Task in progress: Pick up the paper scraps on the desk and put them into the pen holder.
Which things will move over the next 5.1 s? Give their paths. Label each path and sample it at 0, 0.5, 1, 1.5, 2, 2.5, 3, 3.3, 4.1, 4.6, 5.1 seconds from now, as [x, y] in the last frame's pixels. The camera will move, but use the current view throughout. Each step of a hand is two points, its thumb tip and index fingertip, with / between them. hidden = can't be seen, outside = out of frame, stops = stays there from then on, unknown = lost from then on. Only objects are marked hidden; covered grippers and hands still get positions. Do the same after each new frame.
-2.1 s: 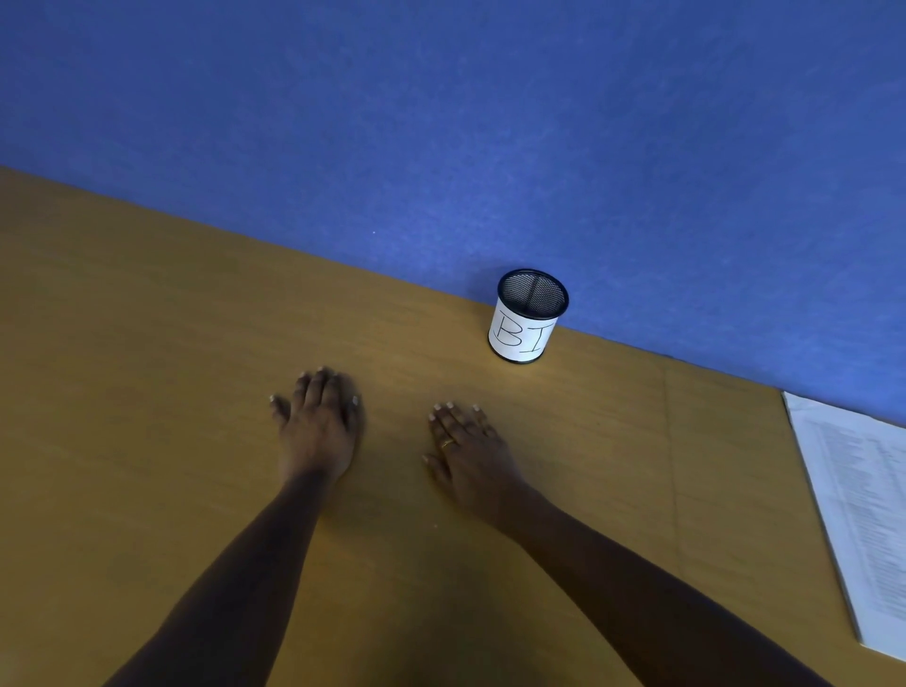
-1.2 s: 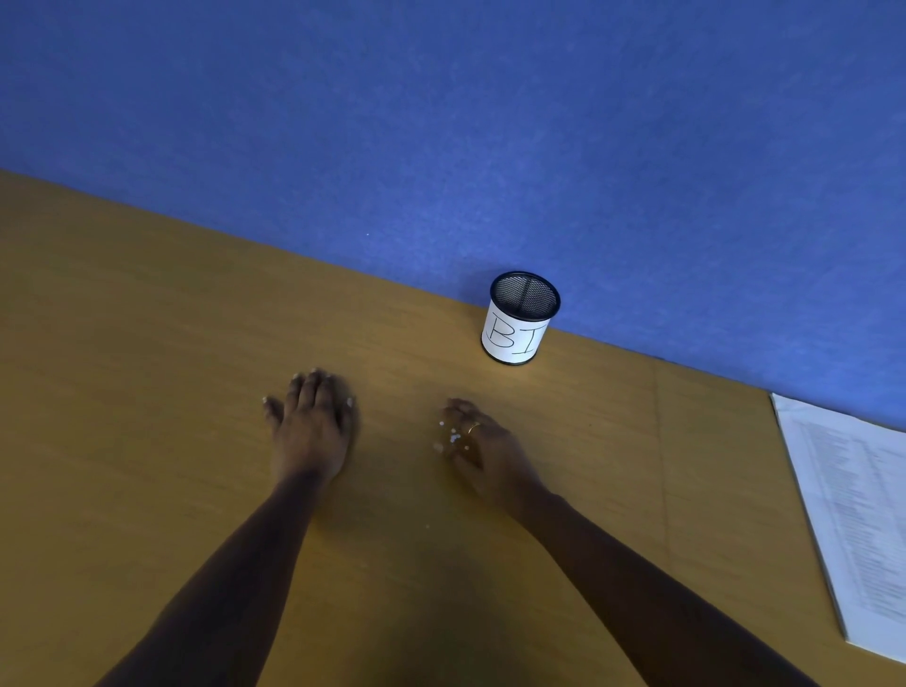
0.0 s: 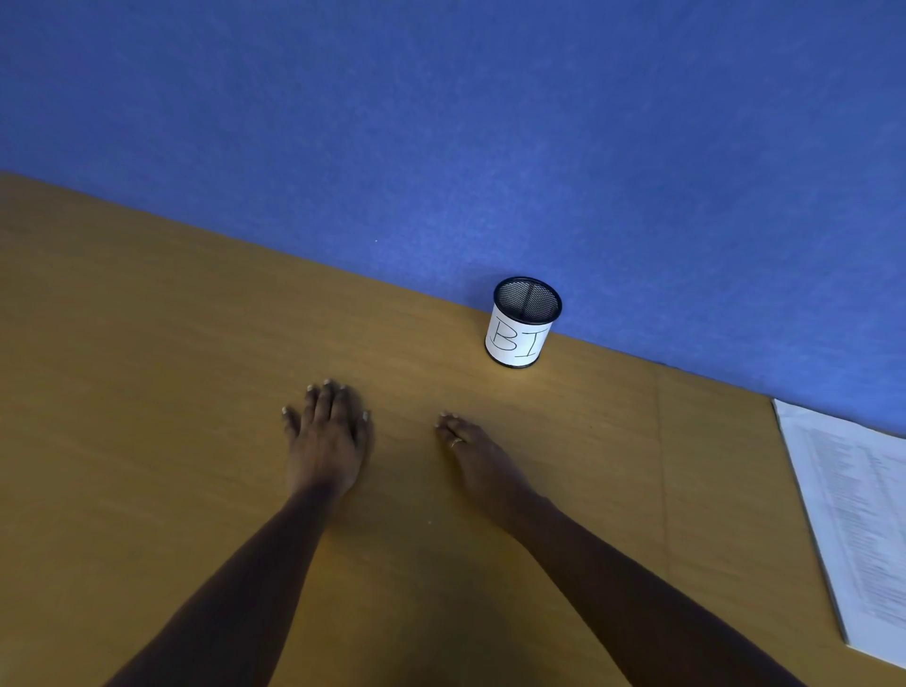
small white paper scraps: hidden hidden hidden [464, 441] [467, 428] [471, 415] [475, 403] [522, 311] [528, 299] hidden hidden
left hand: [362, 412]/[338, 384] [361, 413]/[337, 387] [361, 416]/[337, 389] [362, 414]/[337, 393] [363, 410]/[337, 389] [367, 415]/[340, 407] stops
right hand: [451, 445]/[435, 409] [459, 442]/[451, 437] [462, 437]/[453, 434] [480, 438]/[465, 426] [452, 449]/[448, 446] [463, 436]/[450, 435] [472, 411]/[476, 406] [518, 311]/[526, 308] [538, 297]/[531, 292] [490, 360]/[478, 356] [458, 452]/[443, 432]

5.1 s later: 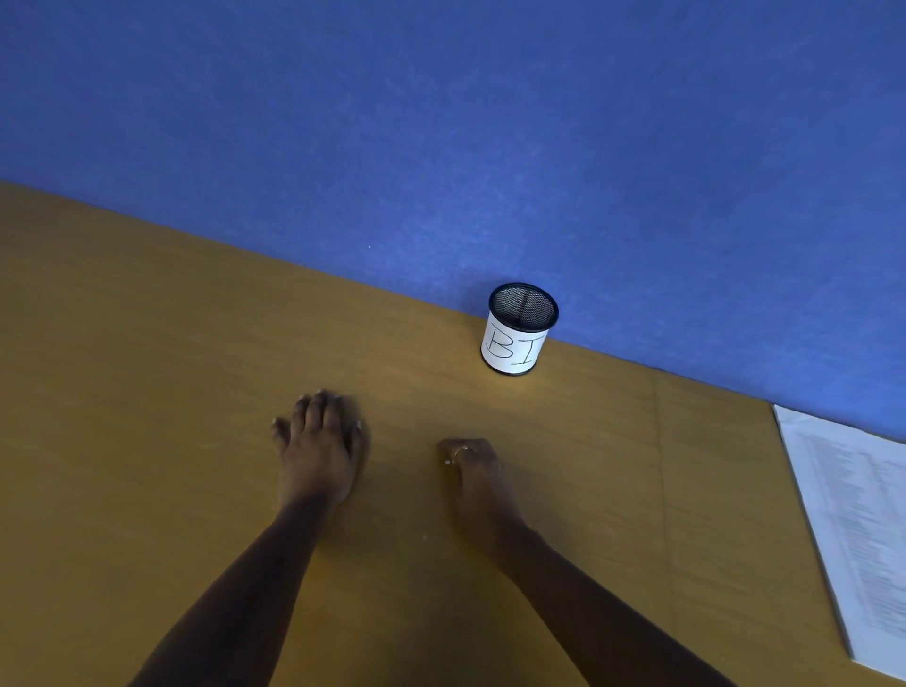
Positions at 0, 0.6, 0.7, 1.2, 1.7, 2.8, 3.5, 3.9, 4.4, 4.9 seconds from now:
small white paper scraps: [453, 460] [452, 461] [445, 460] hidden hidden [486, 360] hidden hidden hidden hidden
right hand: [453, 464]/[439, 443] [472, 470]/[451, 447] [463, 464]/[444, 444] [445, 458]/[434, 442] [437, 508]/[439, 512] [481, 366]/[489, 359] [524, 313]/[524, 303] [534, 304]/[524, 300] [471, 338]/[475, 337] [439, 471]/[441, 458]

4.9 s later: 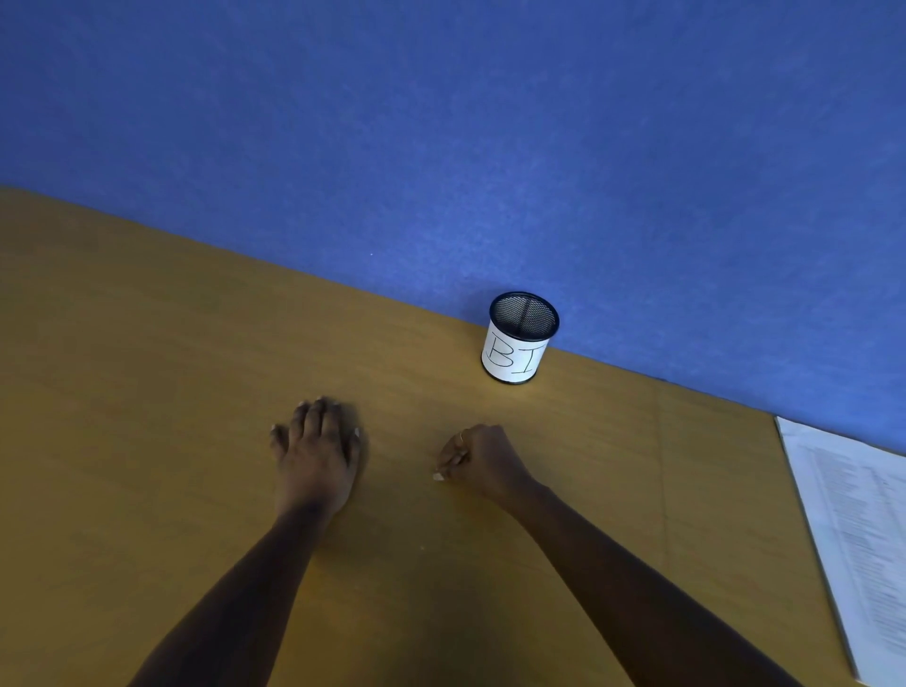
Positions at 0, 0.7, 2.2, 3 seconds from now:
tiny white paper scrap: [437, 476] [436, 474] [521, 319] hidden
right hand: [438, 480]/[440, 467] [439, 470]/[442, 461] [540, 315]/[524, 315] [536, 316]/[530, 311]

